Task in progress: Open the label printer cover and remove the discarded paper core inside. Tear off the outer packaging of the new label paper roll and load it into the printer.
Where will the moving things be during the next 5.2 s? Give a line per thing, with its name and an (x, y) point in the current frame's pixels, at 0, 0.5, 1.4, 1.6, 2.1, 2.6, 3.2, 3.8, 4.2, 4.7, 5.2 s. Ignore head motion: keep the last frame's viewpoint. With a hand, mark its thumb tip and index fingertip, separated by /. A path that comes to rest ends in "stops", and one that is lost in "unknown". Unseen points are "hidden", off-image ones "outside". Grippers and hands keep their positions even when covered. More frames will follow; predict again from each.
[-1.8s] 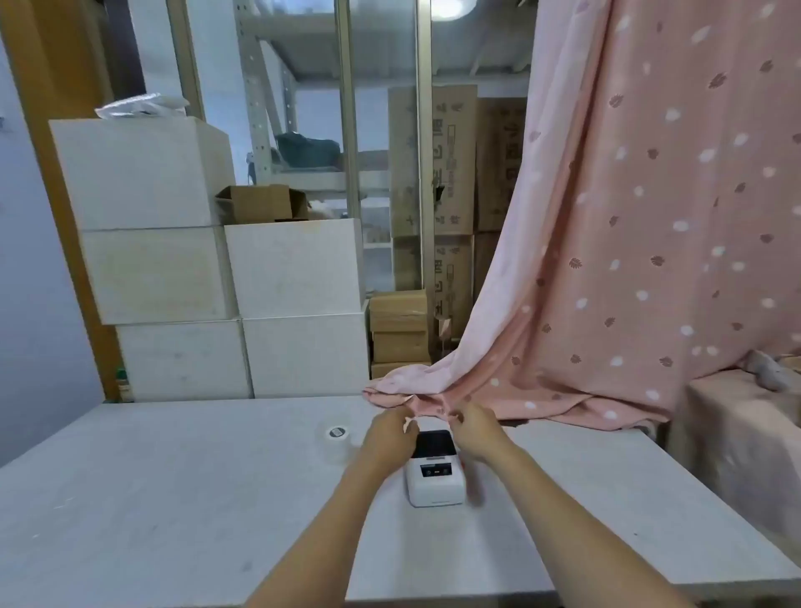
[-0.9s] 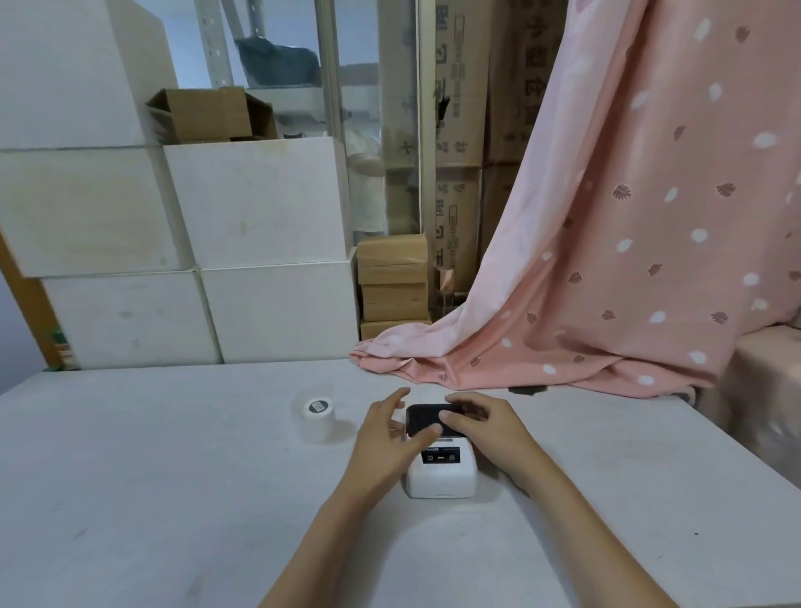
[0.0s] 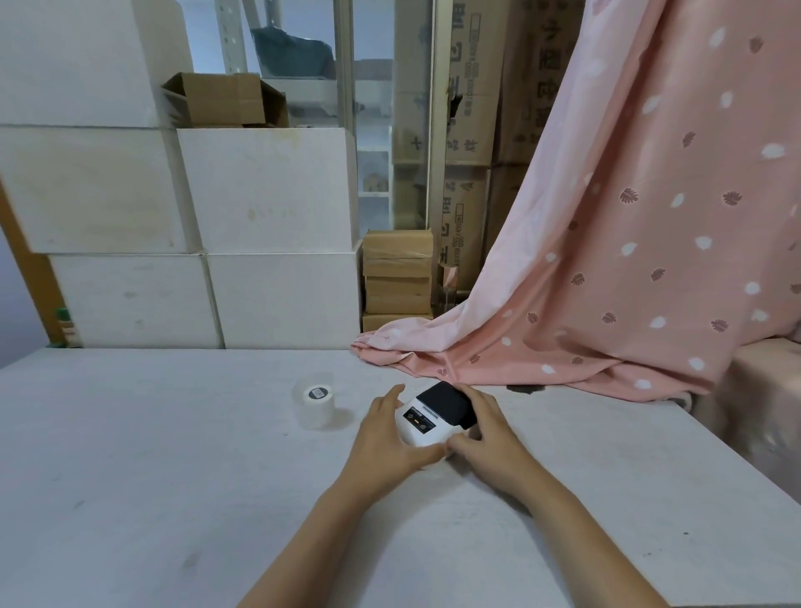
white label printer with black cover: (434, 417) (434, 419) (445, 424) (437, 421) (459, 436) (461, 441) stops
white label paper roll: (317, 405) (317, 405) (317, 405) (317, 405) (317, 405) (317, 405) (317, 405) (317, 405) (340, 396) (322, 397) (360, 361)
small white paper core: hidden hidden hidden hidden hidden hidden (521, 411) (526, 425) (530, 436) stops
left hand: (452, 444)/(403, 379) (439, 450)/(411, 396) (448, 454)/(427, 389) (458, 446)/(433, 394) (417, 427)/(439, 411) (423, 428)/(440, 414) (424, 416)/(443, 414) (397, 405)/(402, 404) (344, 390)/(318, 385) (297, 417)/(290, 399) (331, 394)/(340, 373)
right hand: (452, 440)/(451, 381) (453, 441)/(450, 384) (477, 393)/(488, 397) (469, 404)/(486, 401) (469, 400)/(453, 399) (452, 414)/(451, 423) (517, 416)/(525, 417) (512, 414)/(513, 398) (409, 354)/(407, 362) (311, 405)/(331, 409) (341, 380)/(363, 348)

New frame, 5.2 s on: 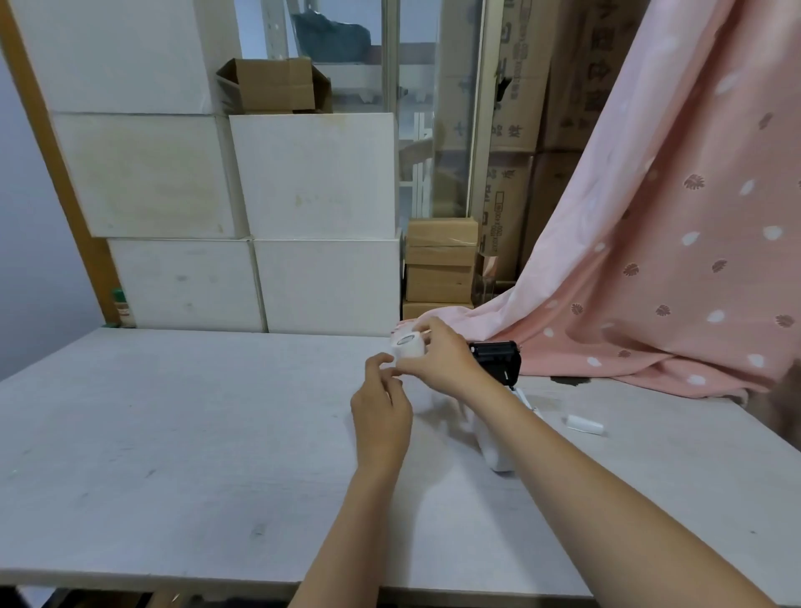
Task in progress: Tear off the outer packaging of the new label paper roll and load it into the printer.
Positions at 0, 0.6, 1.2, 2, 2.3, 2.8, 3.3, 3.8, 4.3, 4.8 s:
white label paper roll: (409, 347) (479, 363) (485, 355) (481, 351) (484, 356) (490, 365) (507, 346) (505, 362) (514, 352) (509, 359)
left hand: (382, 378)/(391, 358) (442, 335)/(461, 330) (483, 346)/(492, 351) (482, 355)/(484, 350) (488, 362)/(489, 360) (482, 363)/(480, 360) (498, 348)/(499, 349) (490, 354)/(492, 365) (500, 357)/(505, 364) (500, 367)/(503, 371)
right hand: (392, 365)/(411, 334) (486, 363)/(480, 364) (497, 373)/(473, 339) (498, 366)/(482, 325) (492, 380)/(477, 339) (500, 386)/(476, 355) (498, 370)/(492, 330) (508, 394)/(496, 346) (509, 377)/(501, 339) (505, 378)/(498, 339)

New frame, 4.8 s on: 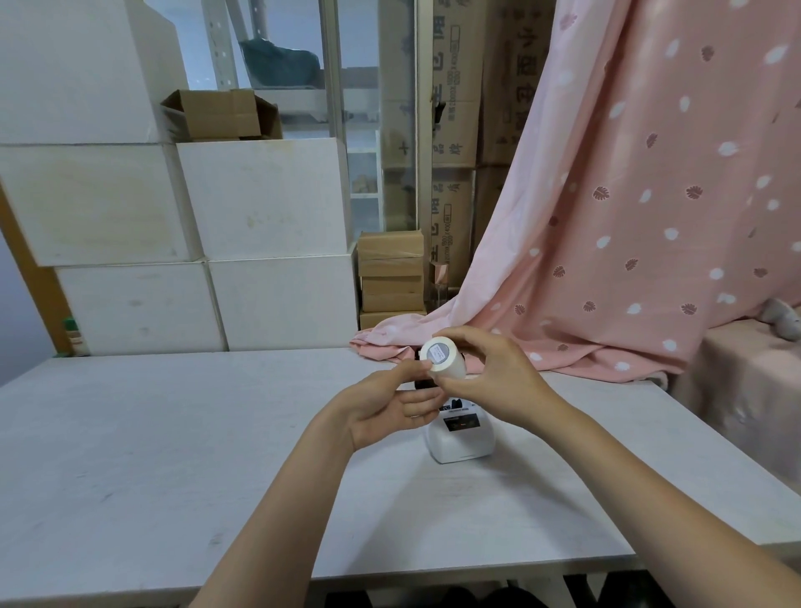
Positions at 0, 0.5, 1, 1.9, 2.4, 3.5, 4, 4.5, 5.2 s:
white label paper roll: (442, 359) (442, 359) (441, 360) (439, 353) (439, 355) (466, 375) (455, 391) (447, 400) (444, 405)
left hand: (435, 367)/(441, 370) (431, 369)/(440, 379) (445, 375)/(452, 375) (449, 363)/(454, 369) (447, 372)/(443, 364) (425, 421)/(445, 397) (431, 424)/(443, 397) (431, 424)/(433, 407) (430, 429)/(434, 412)
right hand: (439, 377)/(432, 342) (441, 379)/(435, 342) (442, 378)/(435, 344) (443, 380)/(444, 336) (447, 355)/(449, 340) (462, 371)/(496, 366) (438, 390)/(457, 378) (435, 406)/(450, 388) (440, 404)/(445, 388)

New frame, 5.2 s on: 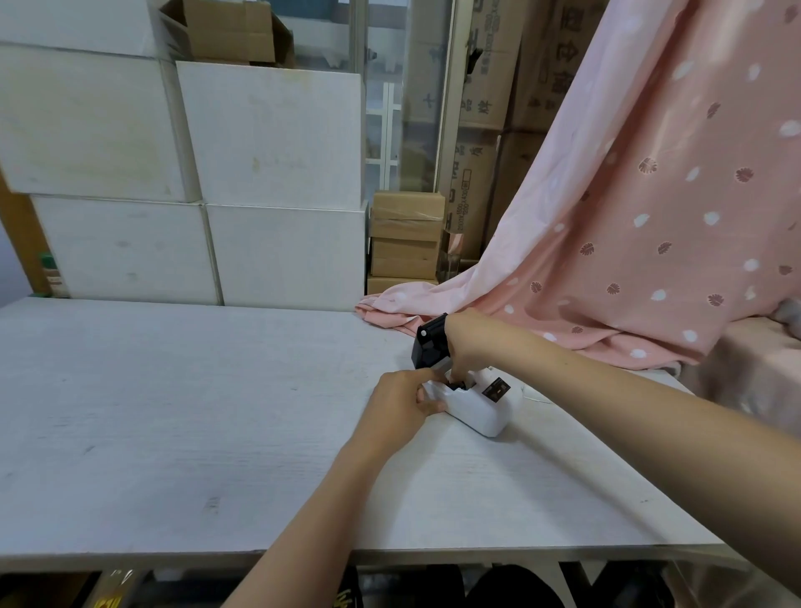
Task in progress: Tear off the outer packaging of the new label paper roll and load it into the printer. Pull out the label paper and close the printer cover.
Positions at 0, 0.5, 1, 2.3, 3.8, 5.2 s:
white label printer with black cover: (468, 397) (467, 398) (469, 399) (471, 397) (481, 401) (488, 400)
white label paper roll: (461, 379) (459, 379) (463, 378) (470, 377) (479, 380) hidden
left hand: (442, 402)/(449, 385) (444, 402)/(446, 387) (445, 403)/(449, 356) (427, 374)/(408, 344) (465, 418)/(464, 350) (490, 422)/(476, 380)
right hand: (455, 378)/(464, 361) (454, 378)/(474, 374) (464, 382)/(457, 357) (520, 392)/(516, 395) (548, 398)/(537, 401) (551, 394)/(546, 396)

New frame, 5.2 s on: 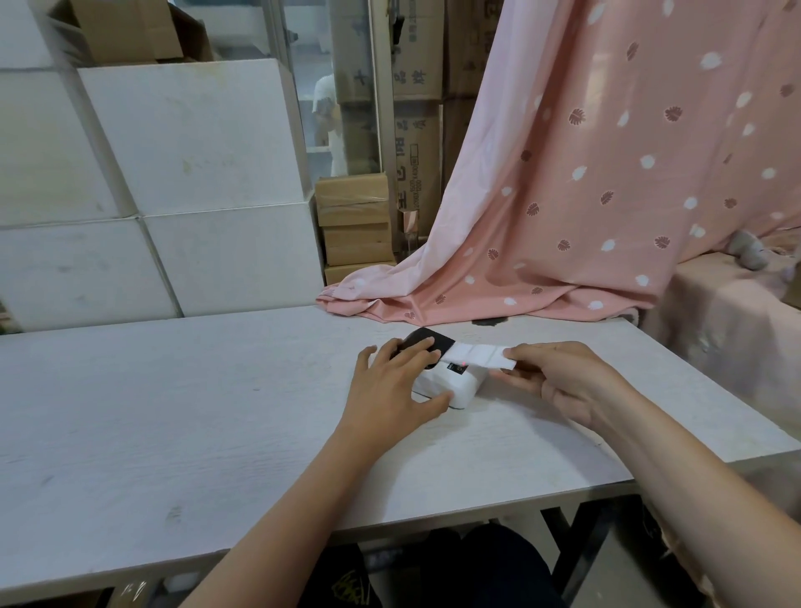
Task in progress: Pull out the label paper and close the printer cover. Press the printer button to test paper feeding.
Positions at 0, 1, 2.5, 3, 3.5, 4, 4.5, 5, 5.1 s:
white label printer with black cover: (446, 372) (432, 371) stops
left hand: (447, 393)/(434, 355) (418, 362)/(402, 330) (412, 356)/(399, 328) stops
right hand: (502, 358)/(498, 360) (464, 362)/(458, 356) (444, 361)/(426, 331) stops

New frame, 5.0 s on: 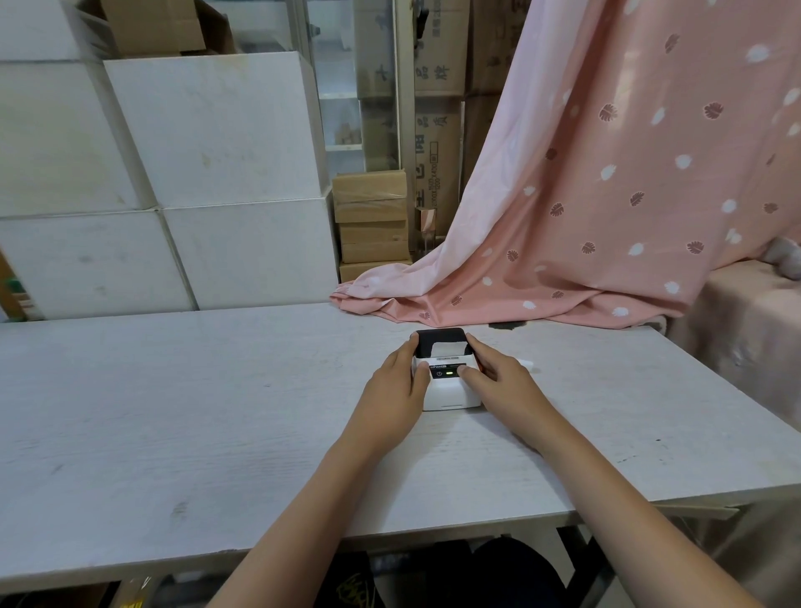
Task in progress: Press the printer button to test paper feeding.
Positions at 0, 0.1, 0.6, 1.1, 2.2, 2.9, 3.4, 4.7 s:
right hand: (460, 366)/(445, 329) (459, 366)/(444, 331) (463, 369)/(451, 329) (461, 369)/(449, 333) (462, 368)/(461, 329) (463, 367)/(459, 330) (464, 368)/(455, 330) (456, 362)/(440, 330)

